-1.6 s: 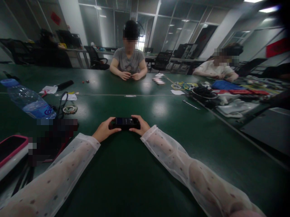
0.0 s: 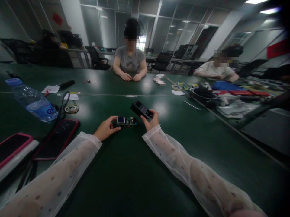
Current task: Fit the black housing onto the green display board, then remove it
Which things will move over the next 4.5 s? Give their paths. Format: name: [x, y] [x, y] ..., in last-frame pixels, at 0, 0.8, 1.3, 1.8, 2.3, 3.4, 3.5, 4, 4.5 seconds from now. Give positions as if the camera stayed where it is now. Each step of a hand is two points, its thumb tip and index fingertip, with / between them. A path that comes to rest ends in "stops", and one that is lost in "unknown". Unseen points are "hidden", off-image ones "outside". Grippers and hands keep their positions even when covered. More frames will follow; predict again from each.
black plastic housing: [142, 111] [142, 114] [141, 114] [141, 114] [141, 110] [127, 122] stops
right hand: [142, 116]/[149, 110] [141, 119]/[147, 112] [142, 118]/[148, 112] [142, 119]/[147, 112] [141, 117]/[147, 109] [131, 129]/[132, 117] [132, 129]/[132, 117] [131, 130]/[133, 115] [132, 128]/[134, 117]

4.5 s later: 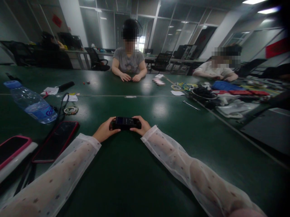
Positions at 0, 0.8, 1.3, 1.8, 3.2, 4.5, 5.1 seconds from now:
black plastic housing: [126, 123] [138, 116] [138, 116] [140, 111] [125, 124] stops
right hand: [131, 129]/[133, 118] [138, 120]/[145, 111] [138, 120]/[143, 113] [140, 118]/[146, 110] [130, 131]/[130, 118] stops

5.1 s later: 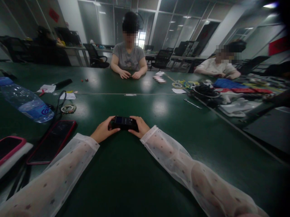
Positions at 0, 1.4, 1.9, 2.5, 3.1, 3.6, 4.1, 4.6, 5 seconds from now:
black plastic housing: [124, 123] [140, 112] [141, 113] [141, 114] [134, 112] [128, 118] [126, 120] [124, 123] [125, 123]
right hand: [130, 130]/[130, 117] [140, 118]/[147, 112] [141, 118]/[147, 112] [141, 118]/[148, 111] [137, 119]/[142, 110] [133, 124]/[135, 113] [132, 125]/[133, 114] [130, 129]/[131, 117] [131, 129]/[131, 117]

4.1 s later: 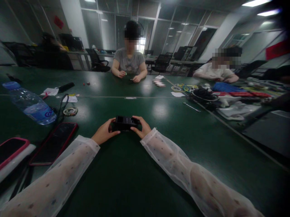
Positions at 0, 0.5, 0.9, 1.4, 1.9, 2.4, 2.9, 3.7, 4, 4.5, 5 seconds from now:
black plastic housing: [126, 123] [125, 125] [125, 125] [124, 125] [125, 125] [143, 114] [143, 114] [143, 115] [134, 116] [128, 121] [125, 124]
right hand: [132, 127]/[133, 117] [130, 132]/[131, 119] [131, 131]/[131, 119] [131, 132]/[131, 120] [131, 131]/[132, 120] [142, 118]/[150, 113] unknown

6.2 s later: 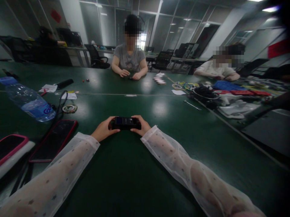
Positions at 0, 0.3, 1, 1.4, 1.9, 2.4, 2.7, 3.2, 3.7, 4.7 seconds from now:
black plastic housing: [125, 123] [125, 123] [127, 119] [137, 111] [140, 115] [140, 115] [137, 111] [127, 118] [125, 121] [125, 122]
right hand: [132, 130]/[132, 118] [132, 130]/[133, 118] [133, 125]/[138, 114] [139, 118]/[147, 112] [140, 120]/[147, 114] [140, 120]/[146, 114] [139, 118]/[145, 110] [133, 125]/[135, 114] [131, 128]/[132, 115] [131, 128]/[131, 116]

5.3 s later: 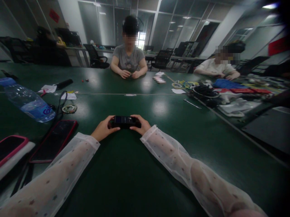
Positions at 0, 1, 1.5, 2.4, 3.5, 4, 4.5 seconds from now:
black plastic housing: [125, 122] [139, 114] [139, 114] [126, 119] [124, 122] stops
right hand: [131, 128]/[131, 117] [140, 119]/[146, 112] [139, 119]/[145, 112] [132, 125]/[133, 113] [131, 129]/[131, 116] stops

